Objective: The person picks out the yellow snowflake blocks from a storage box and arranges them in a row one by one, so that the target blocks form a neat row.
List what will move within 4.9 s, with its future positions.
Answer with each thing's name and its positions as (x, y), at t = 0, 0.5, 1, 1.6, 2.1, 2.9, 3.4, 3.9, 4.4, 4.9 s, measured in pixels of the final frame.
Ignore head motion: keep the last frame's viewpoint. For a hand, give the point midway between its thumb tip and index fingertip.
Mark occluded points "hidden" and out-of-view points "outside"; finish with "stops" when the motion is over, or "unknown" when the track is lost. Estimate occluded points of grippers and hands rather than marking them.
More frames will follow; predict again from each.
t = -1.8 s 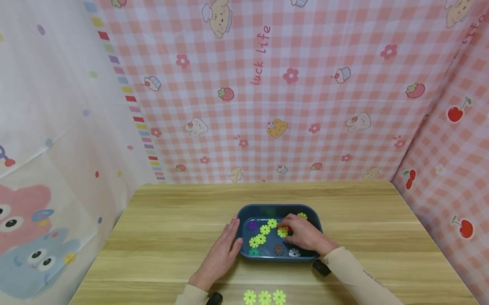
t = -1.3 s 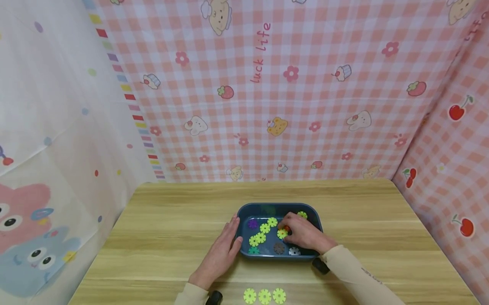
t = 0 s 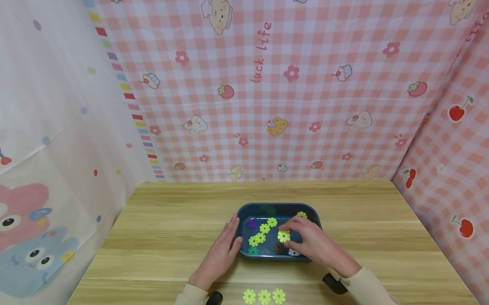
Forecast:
yellow snowflake block: (283, 236) (286, 244) (288, 260) (290, 276) (293, 290) stops
right hand: (278, 234) (282, 241) (283, 256) (283, 273) (286, 285) (287, 287) (289, 289) (289, 278) (281, 246) (273, 221)

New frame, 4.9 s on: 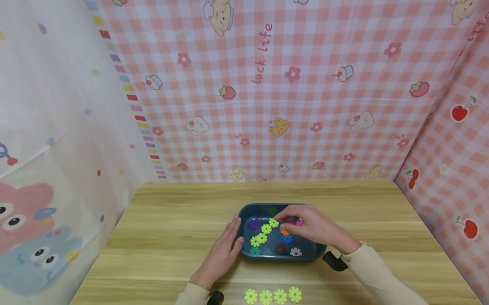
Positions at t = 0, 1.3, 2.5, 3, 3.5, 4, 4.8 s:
right hand: (275, 221) (269, 213) (270, 224) (270, 228) (271, 230) (272, 226) (276, 218)

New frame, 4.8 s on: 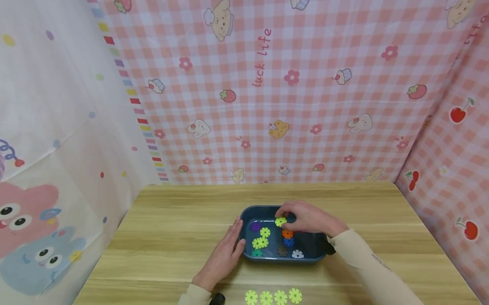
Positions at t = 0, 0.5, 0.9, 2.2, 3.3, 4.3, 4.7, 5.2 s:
yellow snowflake block: (280, 221) (284, 225) (288, 231) (304, 258) (311, 284) (310, 294) stops
right hand: (276, 220) (281, 223) (285, 230) (298, 256) (304, 278) (303, 286) stops

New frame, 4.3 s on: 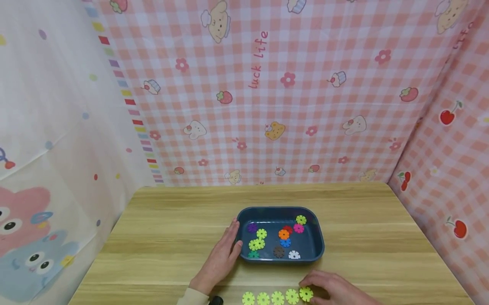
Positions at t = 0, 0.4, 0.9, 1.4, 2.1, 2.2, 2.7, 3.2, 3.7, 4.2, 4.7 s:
right hand: (300, 287) (301, 288) (299, 286) (291, 265) (274, 230) (272, 228) (262, 225) (258, 232) (256, 238) (256, 241) (256, 242)

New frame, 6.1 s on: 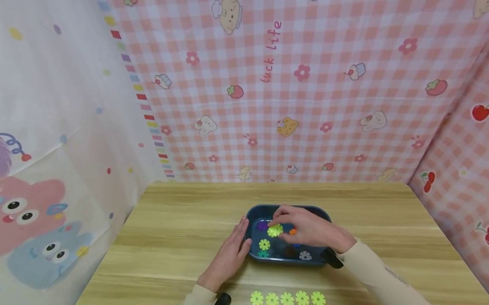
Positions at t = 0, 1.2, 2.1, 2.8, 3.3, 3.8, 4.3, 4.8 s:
yellow snowflake block: (277, 229) (319, 258) (336, 295) stops
right hand: (272, 229) (312, 257) (328, 289) (322, 289) (299, 243) (275, 222) (269, 226) (269, 231)

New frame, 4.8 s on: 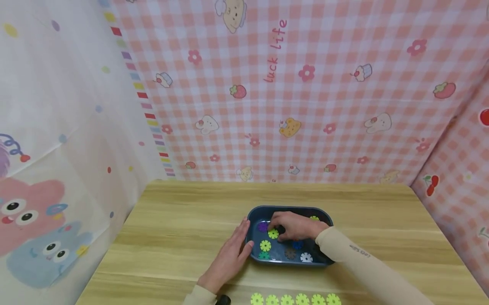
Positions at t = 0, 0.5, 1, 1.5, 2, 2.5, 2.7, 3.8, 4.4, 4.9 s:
yellow snowflake block: (274, 234) (276, 236) (277, 233) (281, 222) (296, 226) (327, 247) (334, 259) (350, 294) (350, 299) (349, 300)
right hand: (270, 232) (271, 234) (271, 232) (276, 222) (290, 226) (318, 245) (326, 255) (341, 286) (341, 292) (340, 287)

